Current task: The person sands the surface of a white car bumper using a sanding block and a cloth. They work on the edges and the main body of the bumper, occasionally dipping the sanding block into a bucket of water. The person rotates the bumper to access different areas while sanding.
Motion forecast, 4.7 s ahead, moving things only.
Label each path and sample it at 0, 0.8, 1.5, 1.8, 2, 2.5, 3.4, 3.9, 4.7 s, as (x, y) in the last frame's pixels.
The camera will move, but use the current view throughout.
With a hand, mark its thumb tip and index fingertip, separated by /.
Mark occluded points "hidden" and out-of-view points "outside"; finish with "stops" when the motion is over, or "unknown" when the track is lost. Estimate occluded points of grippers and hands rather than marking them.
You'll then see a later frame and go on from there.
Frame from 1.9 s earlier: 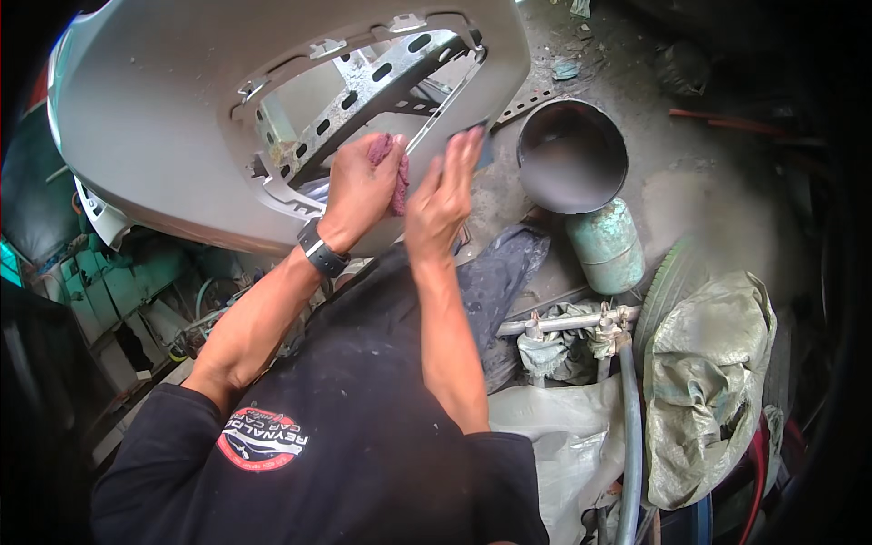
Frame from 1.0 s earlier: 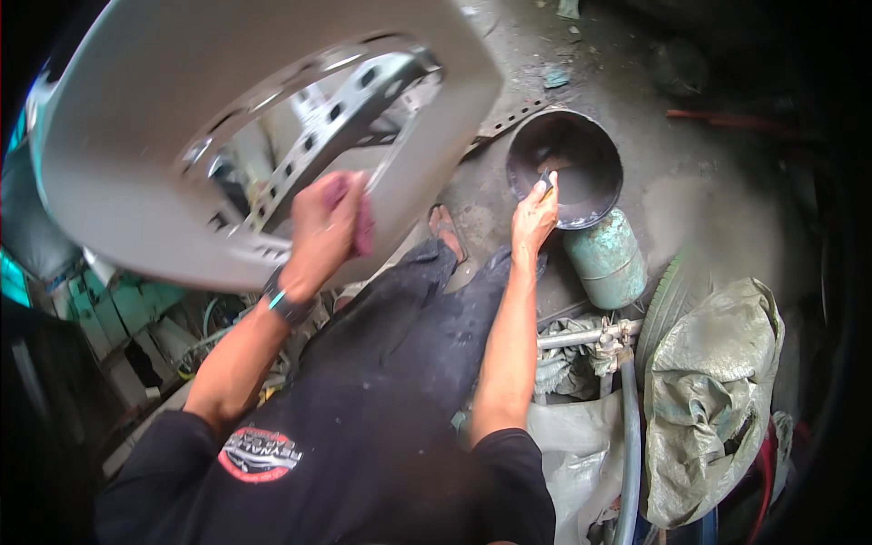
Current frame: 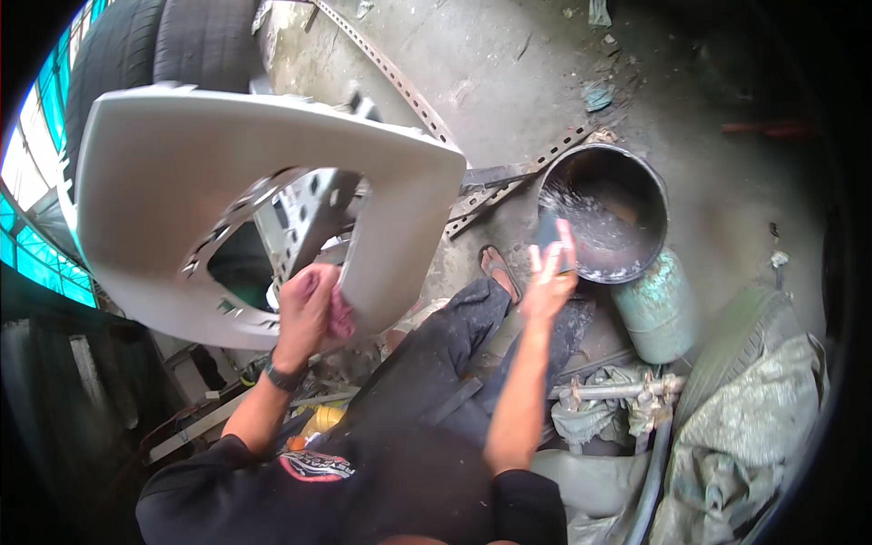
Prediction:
dark sanding block: (549, 232) (377, 278) (398, 254) (396, 258) (394, 260) (399, 217) (419, 244) (420, 246) (458, 215)
pink cloth: (332, 305) (343, 269) (335, 266) (338, 266) (340, 272) (351, 286) stops
left hand: (331, 268)/(339, 285) (352, 247)/(361, 264) (352, 254)/(359, 274) stops
right hand: (560, 241)/(566, 222) (350, 291)/(388, 241) (361, 283)/(407, 222) unknown

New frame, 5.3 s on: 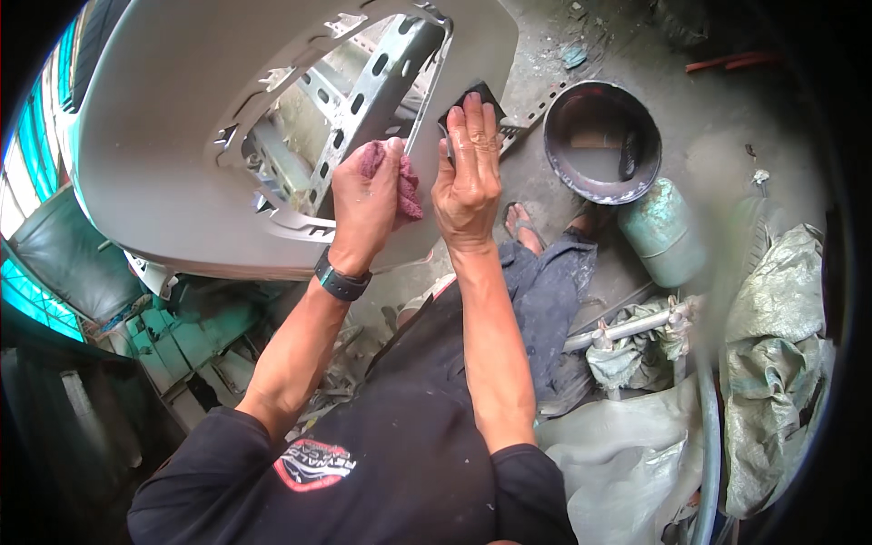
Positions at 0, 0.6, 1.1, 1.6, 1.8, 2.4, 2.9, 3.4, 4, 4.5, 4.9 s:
dark sanding block: (470, 116) (507, 115) (442, 165) (451, 147) (453, 137) (462, 119) (451, 147) (486, 116) (488, 103) (442, 134) (438, 173)
pink cloth: (398, 180) (391, 191) (390, 189) (384, 198) (381, 194) (386, 202) stops
left hand: (396, 141)/(404, 169) (391, 148)/(400, 177) (392, 151)/(398, 180) (388, 153)/(393, 183) (390, 154)/(395, 182) (388, 160)/(393, 192) stops
right hand: (447, 139)/(461, 106) (474, 125)/(501, 95) (409, 187)/(416, 135) (408, 168)/(437, 112) (411, 154)/(443, 99) (414, 148)/(446, 92) (418, 161)/(444, 110) (448, 134)/(474, 101) (444, 139)/(462, 95) (425, 149)/(432, 98) (415, 190)/(428, 144)

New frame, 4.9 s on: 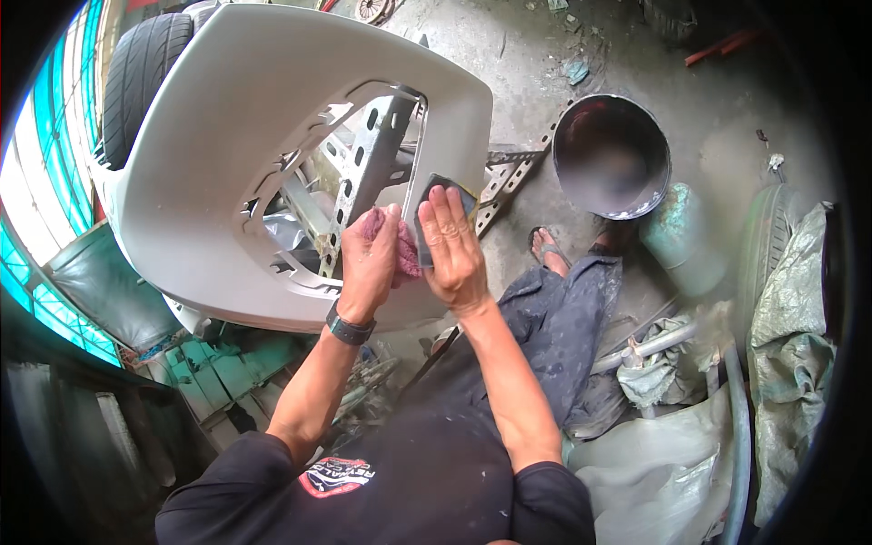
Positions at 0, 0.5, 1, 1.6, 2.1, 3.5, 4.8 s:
dark sanding block: (444, 211) (488, 141) (470, 170) (514, 140) (465, 176) (472, 166) (563, 193)
pink cloth: (396, 241) (399, 243) (400, 246) (398, 242) (403, 232) (412, 213) (348, 160)
left hand: (395, 205)/(405, 229) (396, 202)/(404, 229) (396, 206)/(405, 231) (393, 201)/(404, 225) (406, 198)/(415, 226) (411, 185)/(419, 211) (355, 133)/(364, 136)
right hand: (426, 228)/(431, 185) (460, 172)/(472, 127) (448, 192)/(464, 148) (497, 155)/(510, 126) (441, 196)/(456, 155) (445, 195)/(452, 157) (590, 181)/(580, 170)

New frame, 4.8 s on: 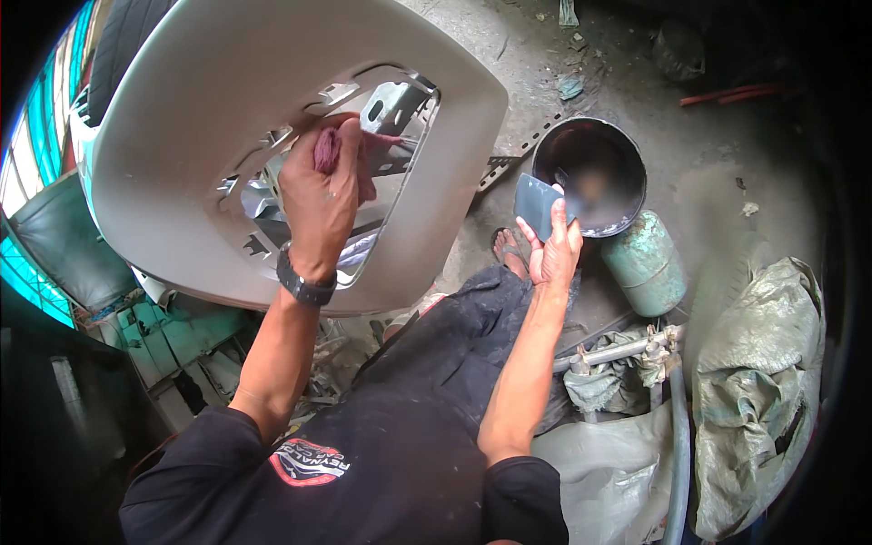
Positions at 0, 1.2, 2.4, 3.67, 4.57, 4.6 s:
dark sanding block: (538, 206) (588, 195) (440, 187) (470, 192) (455, 154) (448, 155)
pink cloth: (343, 150) (333, 170) (383, 124) (382, 126) (375, 119) (376, 118)
left hand: (355, 125)/(362, 128) (380, 168)/(336, 150) (391, 108)/(386, 93) (412, 122)/(393, 93) (387, 119)/(387, 98) (388, 118)/(388, 98)
right hand: (567, 199)/(557, 186) (578, 188)/(587, 189) (388, 208)/(445, 166) (449, 227)/(444, 161) (427, 184)/(480, 140) (414, 193)/(463, 150)

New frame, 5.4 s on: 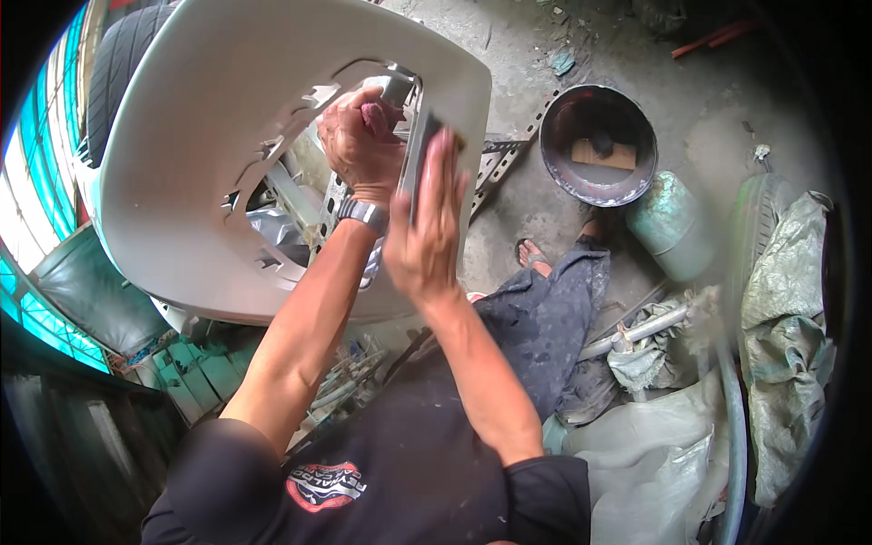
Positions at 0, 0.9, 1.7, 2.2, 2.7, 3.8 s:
dark sanding block: (436, 157) (485, 147) (490, 154) (481, 202) (461, 168) (202, 122)
left hand: (384, 99)/(378, 90) (405, 110)/(377, 86) (407, 109)/(378, 87) (402, 106)/(376, 87) (388, 107)/(387, 99) unknown
right hand: (394, 187)/(442, 134) (471, 184)/(441, 128) (482, 192)/(456, 131) (474, 236)/(451, 184) (437, 195)/(453, 147) (253, 188)/(190, 159)

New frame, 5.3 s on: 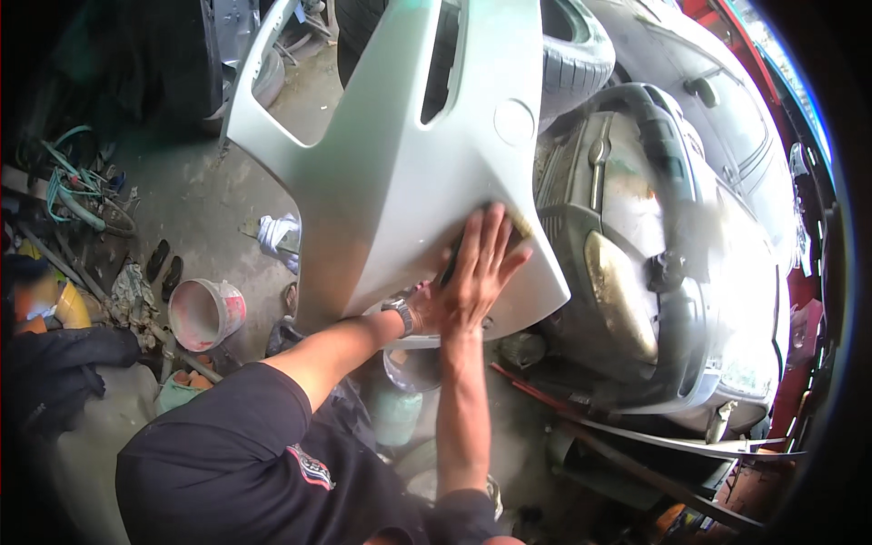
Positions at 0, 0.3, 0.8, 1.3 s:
dark sanding block: (485, 240) (489, 223) (473, 289) (483, 316)
right hand: (443, 256)/(474, 224) (442, 243)/(482, 205) (436, 285)/(464, 260) (450, 315)/(463, 294)

